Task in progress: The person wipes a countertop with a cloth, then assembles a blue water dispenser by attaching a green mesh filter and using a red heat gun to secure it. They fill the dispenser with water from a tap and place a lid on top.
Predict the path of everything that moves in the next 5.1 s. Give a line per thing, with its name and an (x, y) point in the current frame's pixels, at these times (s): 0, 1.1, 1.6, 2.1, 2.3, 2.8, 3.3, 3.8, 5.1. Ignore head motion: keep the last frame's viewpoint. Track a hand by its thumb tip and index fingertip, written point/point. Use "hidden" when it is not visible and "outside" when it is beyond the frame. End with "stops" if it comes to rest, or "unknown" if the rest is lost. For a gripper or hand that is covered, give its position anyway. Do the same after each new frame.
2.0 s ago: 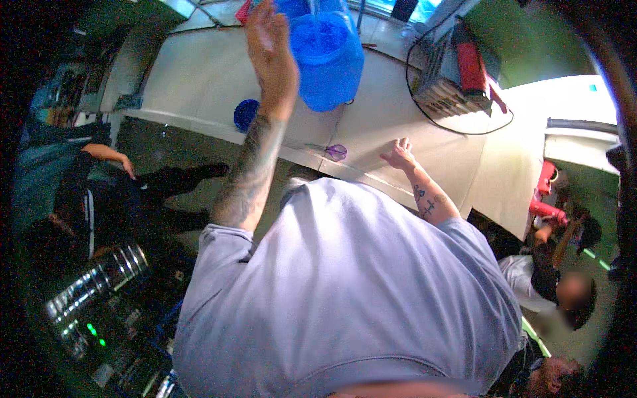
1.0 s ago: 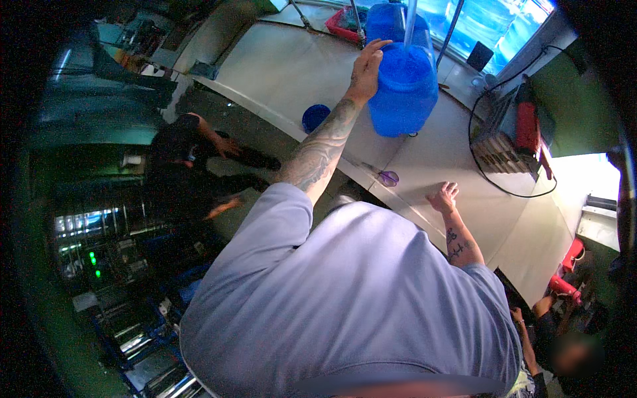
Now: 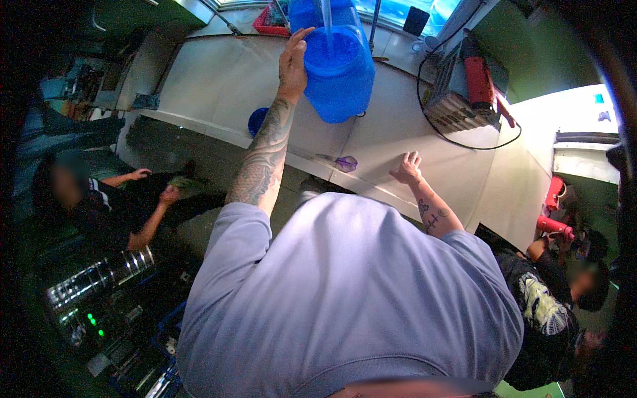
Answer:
round dark blue lid: (259, 121) (259, 121) (259, 121) (259, 121) (259, 121) (284, 123) (276, 129) (240, 52) (282, 13)
left hand: (301, 43)/(312, 32) (303, 45)/(314, 33) (304, 44)/(314, 33) (300, 51)/(304, 38) (302, 109)/(293, 100) (295, 141)/(295, 135) (275, 119)/(278, 112) (242, 70)/(250, 65) (288, 31)/(281, 32)
right hand: (390, 174)/(409, 152) (376, 74)/(384, 57) (373, 69)/(381, 57) (385, 134)/(397, 118) (401, 186)/(413, 171) (358, 169)/(368, 162) (312, 134)/(318, 130) (380, 116)/(382, 114) (376, 74)/(385, 56)

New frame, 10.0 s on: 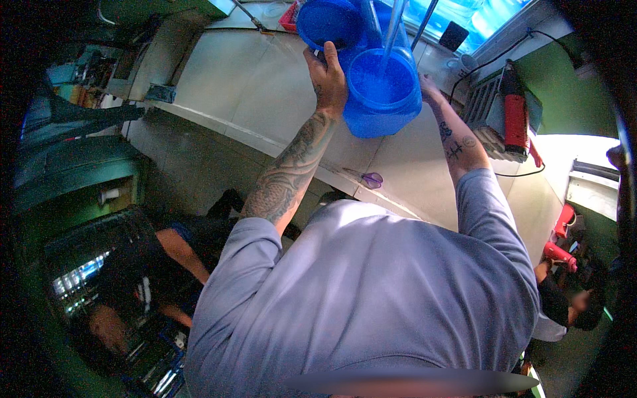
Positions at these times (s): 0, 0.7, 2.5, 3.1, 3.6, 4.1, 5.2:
blue plastic water jug: (379, 74) (379, 74) (379, 74) (372, 74) (374, 81) (377, 84) (370, 94)
round dark blue lid: (328, 23) (330, 23) (268, 94) (388, 77) (366, 88) (356, 84) (366, 85)
small clear plastic drawer: hidden hidden hidden (466, 150) (474, 154) (473, 162) (473, 162)
small tap valve lever: (422, 76) (423, 75) (422, 86) (415, 79) (408, 72) stops
left hand: (331, 43)/(322, 40) (331, 44)/(323, 41) (252, 129)/(251, 113) (349, 26)/(359, 21) (326, 30)/(349, 29) (324, 30)/(343, 28) (361, 52)/(353, 26)
right hand: (407, 88)/(419, 76) (411, 88)/(417, 76) (409, 87)/(415, 83) (451, 147)/(453, 146) (458, 157)/(473, 144) (446, 188)/(456, 173) (479, 145)/(480, 140)

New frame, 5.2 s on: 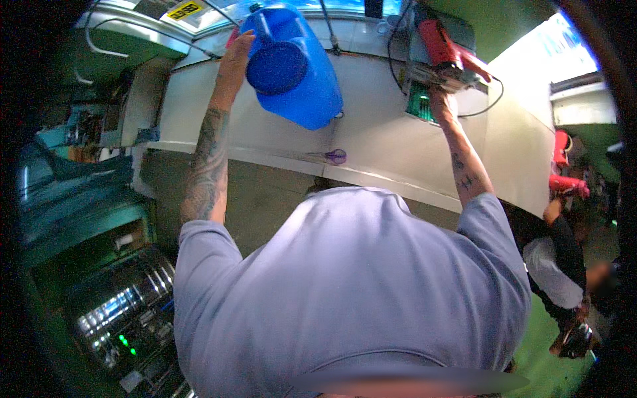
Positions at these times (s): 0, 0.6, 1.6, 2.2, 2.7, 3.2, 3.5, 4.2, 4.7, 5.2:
round dark blue lid: (277, 68) (292, 67) (278, 67) stops
green plastic seal band: hidden (430, 76) (296, 58) (270, 31) (258, 58) (256, 73) (290, 45) (293, 89) stops
left hand: (254, 44)/(254, 29) (295, 91)/(303, 48) (249, 64)/(258, 43) (227, 37)/(242, 27) (216, 63)/(235, 31) (201, 69)/(226, 39) (250, 58)/(256, 36) (298, 73)/(307, 37) (296, 69)/(294, 33) (276, 85)/(236, 59)
right hand: (432, 92)/(432, 87) (423, 82)/(433, 77) (319, 76)/(326, 68) (260, 44)/(266, 20) (237, 67)/(237, 54) (255, 71)/(257, 55) (307, 57)/(314, 44) (410, 99)/(414, 101) (455, 80)/(449, 75) (458, 60)/(455, 47)

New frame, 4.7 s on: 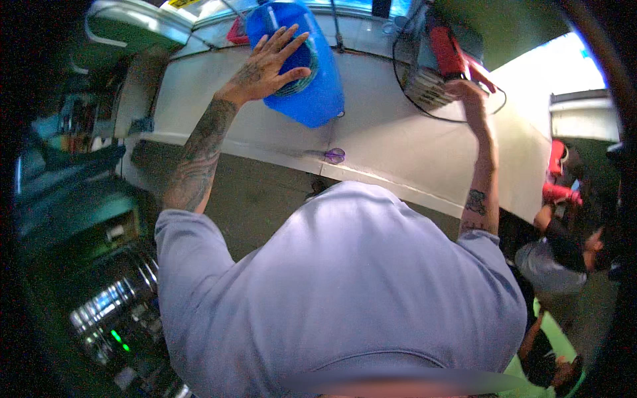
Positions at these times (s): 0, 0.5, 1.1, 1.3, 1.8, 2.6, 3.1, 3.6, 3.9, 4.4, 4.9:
red and black heat gun: (448, 52) (440, 49) (416, 106) (416, 107) (419, 106) (276, 20) (388, 141) (409, 148) (422, 133) (425, 124) (445, 105)
left hand: (302, 68)/(302, 30) (279, 83)/(239, 53) (294, 90)/(261, 62) (293, 88)/(262, 62) (290, 91)/(257, 61) (299, 89)/(265, 57) (257, 47)/(265, 31) (253, 37)/(268, 27) (248, 53)/(259, 38) (281, 88)/(252, 57) (271, 86)/(246, 52)
right hand: (459, 87)/(453, 82) (462, 68)/(461, 55) (405, 133)/(404, 123) (410, 138)/(406, 123) (430, 136)/(421, 122) (324, 42)/(340, 35) (406, 177)/(412, 160) (414, 191)/(417, 167) (428, 178)/(421, 159) (433, 165)/(422, 150) (447, 150)/(438, 138)

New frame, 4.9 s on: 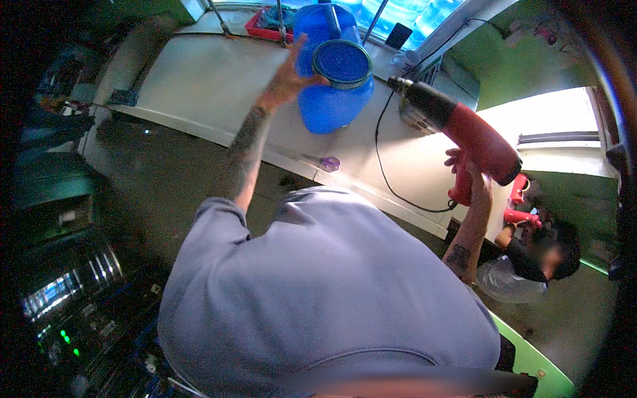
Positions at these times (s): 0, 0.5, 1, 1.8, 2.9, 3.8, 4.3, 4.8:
blue plastic water jug: (330, 70) (330, 70) (330, 70) (330, 70) (319, 63) (458, 173) (505, 186) (515, 165)
round dark blue lid: (341, 63) (341, 63) (341, 63) (341, 63) (340, 62) (504, 184) (533, 201) (539, 184)
green plastic seal band: (341, 85) (341, 85) (341, 85) (341, 85) (318, 67) (485, 190) (520, 203) (525, 184)
red and black heat gun: (466, 127) (434, 42) (457, 87) stops
left hand: (322, 74)/(303, 37) (311, 57)/(316, 44) (357, 70)/(336, 39) (345, 94)/(350, 56) (315, 1)/(316, 8) (456, 165)/(449, 139) (518, 170)/(515, 157) (536, 139)/(532, 134)
right hand: (466, 160)/(452, 153) (454, 70)/(447, 66) (467, 105)/(470, 87) (440, 69)/(434, 56) (319, 84)/(338, 48) (513, 166)/(507, 162) (545, 192)/(541, 190) (529, 179)/(542, 182)

